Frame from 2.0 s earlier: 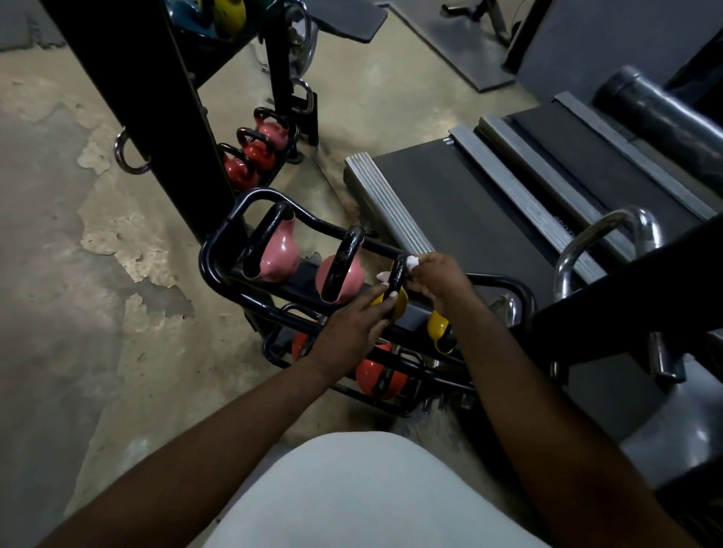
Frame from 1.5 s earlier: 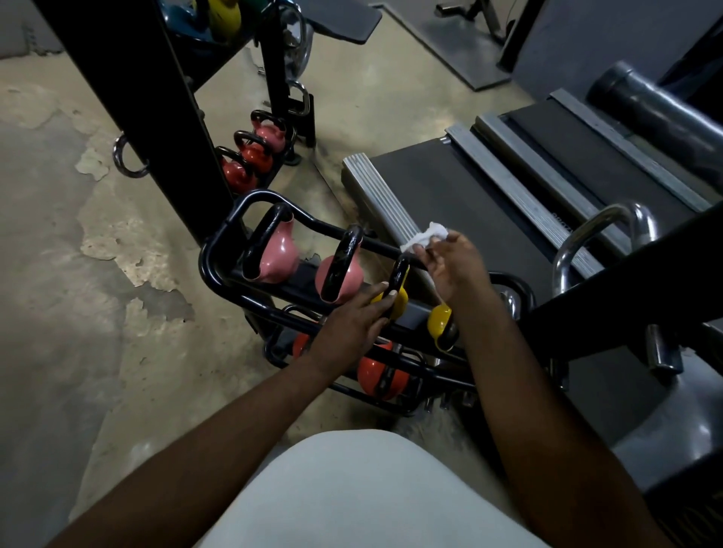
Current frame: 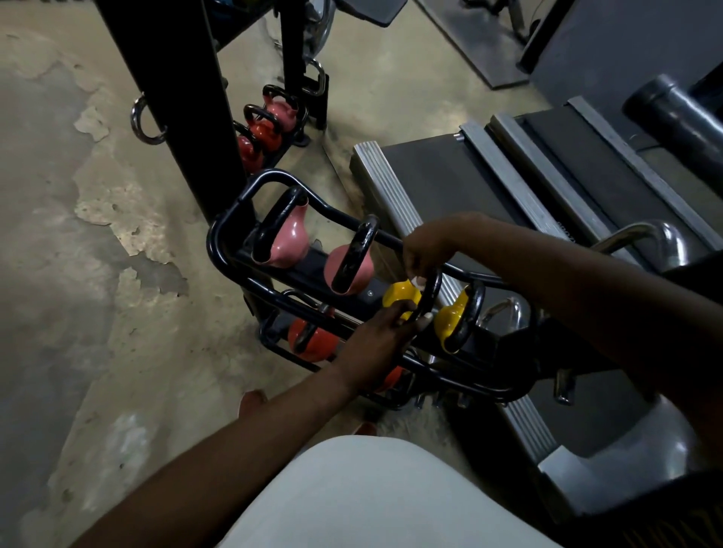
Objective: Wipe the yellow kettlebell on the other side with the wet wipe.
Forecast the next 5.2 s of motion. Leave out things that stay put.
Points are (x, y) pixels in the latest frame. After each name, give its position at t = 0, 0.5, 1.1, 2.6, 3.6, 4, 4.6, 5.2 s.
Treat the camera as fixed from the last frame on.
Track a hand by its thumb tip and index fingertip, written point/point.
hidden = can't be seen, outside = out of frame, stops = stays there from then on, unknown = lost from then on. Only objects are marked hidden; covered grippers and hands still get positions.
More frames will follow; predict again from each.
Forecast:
white wet wipe: (413, 280) (423, 252) (416, 281) (423, 279) (411, 297) (409, 322) (423, 327) (451, 339)
yellow kettlebell with black handle: (406, 298) (402, 289) (398, 285) (401, 293) (400, 293) (398, 293) (395, 292) (400, 299)
left hand: (409, 339)/(429, 318) (391, 320)/(412, 292) (398, 314)/(409, 289) (416, 263)/(430, 256) (431, 274)/(434, 269) (423, 268)/(430, 264) (412, 267)/(423, 262) (492, 311)/(484, 300)
right hand: (422, 284)/(418, 279) (423, 258)/(423, 257) (408, 281)/(403, 280) (418, 290)/(420, 281) (406, 311)/(409, 301) (404, 326)/(407, 322) (419, 336)/(425, 323) (442, 353)/(446, 344)

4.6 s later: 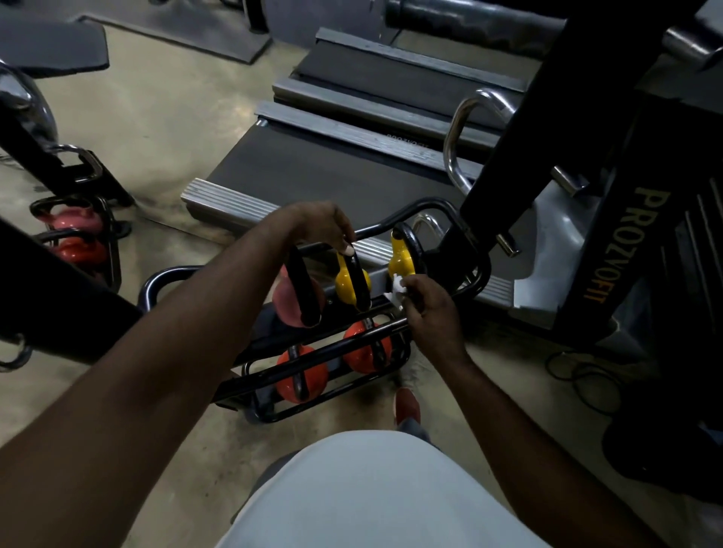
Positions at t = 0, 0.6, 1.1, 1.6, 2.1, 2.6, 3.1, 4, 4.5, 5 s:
white wet wipe: (398, 289) (420, 280) (434, 270) (422, 260) (448, 257) (443, 242) (410, 235) (411, 228) stops
yellow kettlebell with black handle: (402, 262) (408, 266) (407, 267) (407, 267) (407, 265) (419, 259) (419, 256) (417, 261) (416, 261) (413, 251)
left hand: (348, 254)/(351, 243) (429, 236)/(414, 232) (423, 235)/(408, 225) (426, 235)/(410, 224) (425, 237)/(412, 224) (428, 271)/(421, 255) (430, 287)/(430, 256) (433, 284)/(428, 252) (439, 285)/(431, 258) (436, 275)/(423, 251)
right hand: (400, 298)/(397, 285) (422, 294)/(420, 285) (438, 285)/(433, 272) (430, 277)/(425, 265) (446, 263)/(446, 250) (448, 247)/(436, 236) (422, 231)/(406, 235) (407, 231)/(395, 236) (418, 228)/(406, 229) (418, 241)/(405, 232)

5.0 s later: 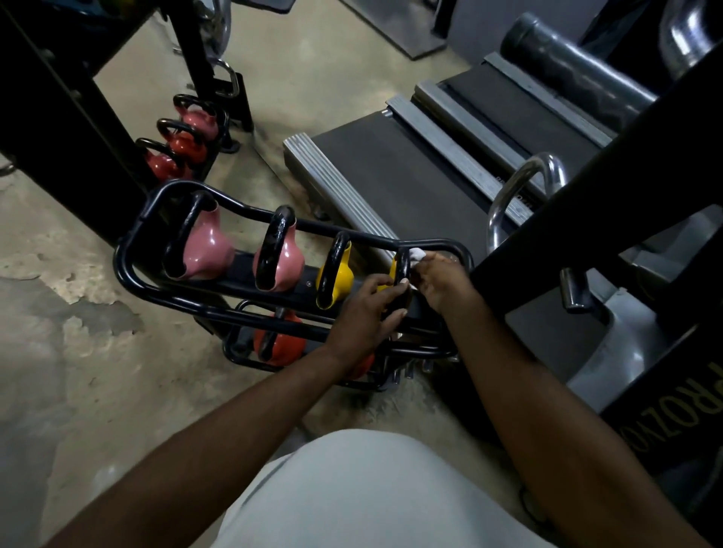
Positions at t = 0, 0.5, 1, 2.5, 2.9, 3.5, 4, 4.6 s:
white wet wipe: (417, 255) (412, 254) (412, 268) (395, 285) (405, 283) (418, 280) (409, 313) (423, 295)
yellow kettlebell with black handle: (396, 279) (401, 288) (400, 291) (396, 295) (406, 301) (405, 302) stops
left hand: (403, 313)/(405, 284) (414, 323)/(419, 297) (414, 317)/(419, 290) (413, 263)/(418, 250) (430, 273)/(431, 262) (443, 276)/(437, 265) (446, 279)/(436, 261) (427, 266)/(422, 258)
right hand: (413, 275)/(405, 259) (408, 258)/(419, 254) (406, 266)/(410, 262) (402, 297)/(398, 282) (411, 305)/(412, 296) (419, 311)/(421, 296) (407, 328)/(409, 319) (420, 294)/(416, 282)

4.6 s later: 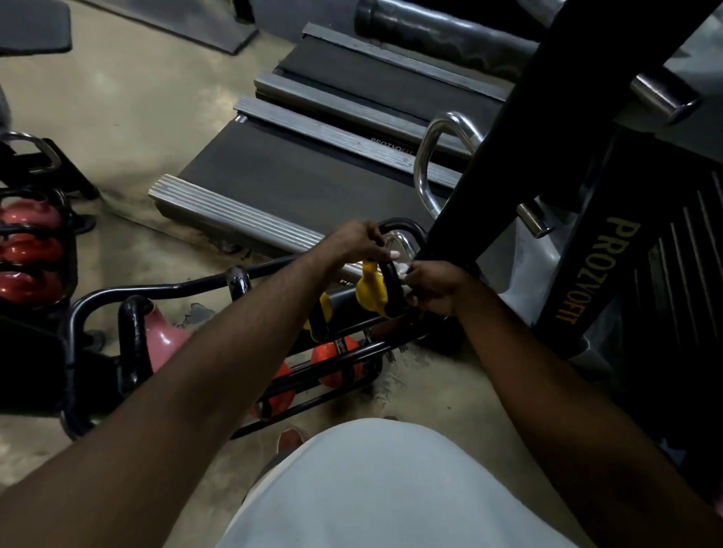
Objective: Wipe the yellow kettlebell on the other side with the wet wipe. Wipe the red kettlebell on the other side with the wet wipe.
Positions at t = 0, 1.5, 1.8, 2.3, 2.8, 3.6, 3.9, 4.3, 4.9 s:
white wet wipe: (406, 280) (411, 329) (385, 398) (285, 455) (258, 406) (261, 425) (269, 413) (255, 413) (263, 390)
red kettlebell with black handle: (275, 394) (275, 394) (275, 394) (275, 394) (259, 414) (260, 411) (260, 411) (259, 411) (260, 421)
left hand: (397, 253)/(384, 248) (378, 270)/(372, 264) (329, 402)/(335, 392) (233, 472)/(234, 457) (255, 371)/(253, 354) (263, 373)/(262, 355) (261, 372)/(262, 357) (256, 369)/(261, 357) (242, 391)/(245, 378)
right hand: (401, 281)/(395, 272) (409, 336)/(413, 320) (390, 411)/(383, 395) (286, 462)/(283, 455) (262, 406)/(257, 402) (259, 429)/(259, 424) (270, 412)/(266, 410) (250, 425)/(247, 408) (269, 391)/(262, 387)

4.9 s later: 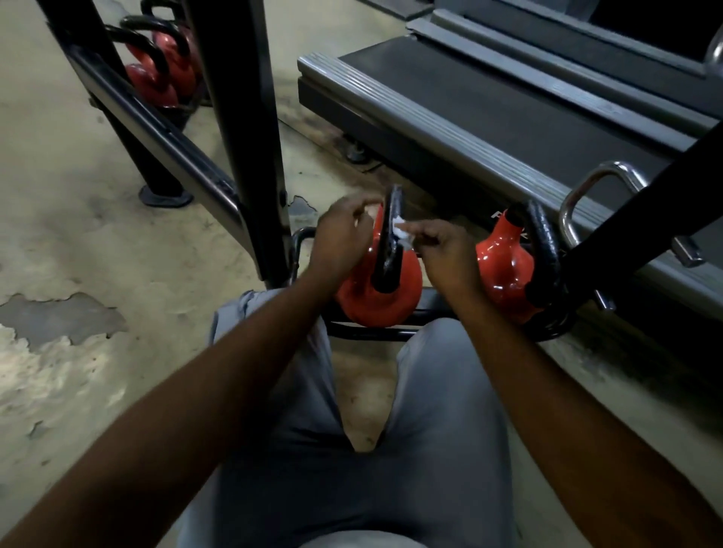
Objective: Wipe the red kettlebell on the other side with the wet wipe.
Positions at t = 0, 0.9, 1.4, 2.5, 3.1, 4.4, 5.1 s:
white wet wipe: (401, 232) (399, 190) (393, 188) (408, 166) (378, 194) (377, 196) (396, 202)
red kettlebell with black handle: (381, 280) (388, 275) (383, 267) (377, 266) (381, 267) (374, 270) (369, 272)
left hand: (368, 215)/(380, 198) (400, 264)/(403, 240) (401, 264)/(405, 240) (400, 264)/(403, 239) (398, 266)/(402, 241) (395, 309)/(402, 265) (391, 316)/(401, 266)
right hand: (411, 237)/(402, 224) (414, 197)/(400, 188) (393, 189)/(392, 190) (418, 157)/(411, 154) (383, 184)/(387, 184) (380, 192)/(390, 193) (374, 215)/(377, 208)

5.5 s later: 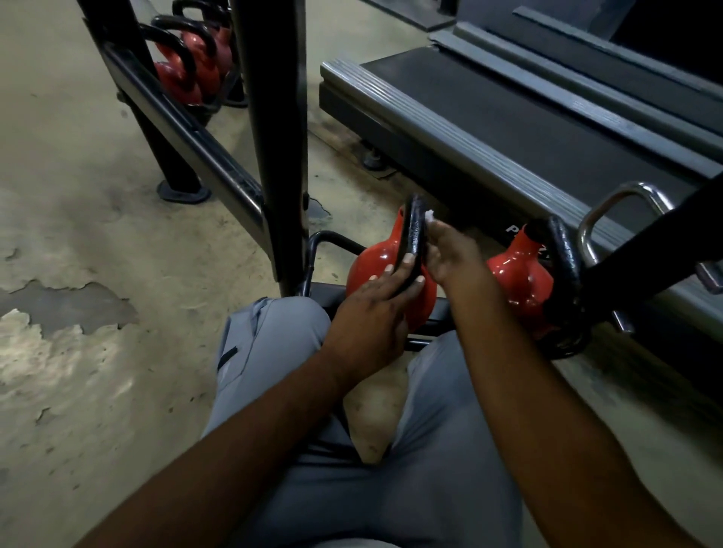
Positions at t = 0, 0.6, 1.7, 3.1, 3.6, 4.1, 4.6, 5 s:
white wet wipe: (429, 216) hidden (427, 238) (427, 259) (404, 289) (404, 277) (403, 266) (403, 256)
left hand: (402, 320)/(418, 277) (401, 348)/(412, 294) (390, 349)/(412, 306) (379, 286)/(395, 260) (414, 211)/(425, 198) stops
right hand: (423, 221)/(420, 220) (397, 227)/(402, 224) (424, 238)/(427, 247) (421, 266)/(422, 262) (412, 292)/(410, 282) (360, 284)/(382, 266) (362, 288)/(373, 276) (412, 262)/(410, 259)

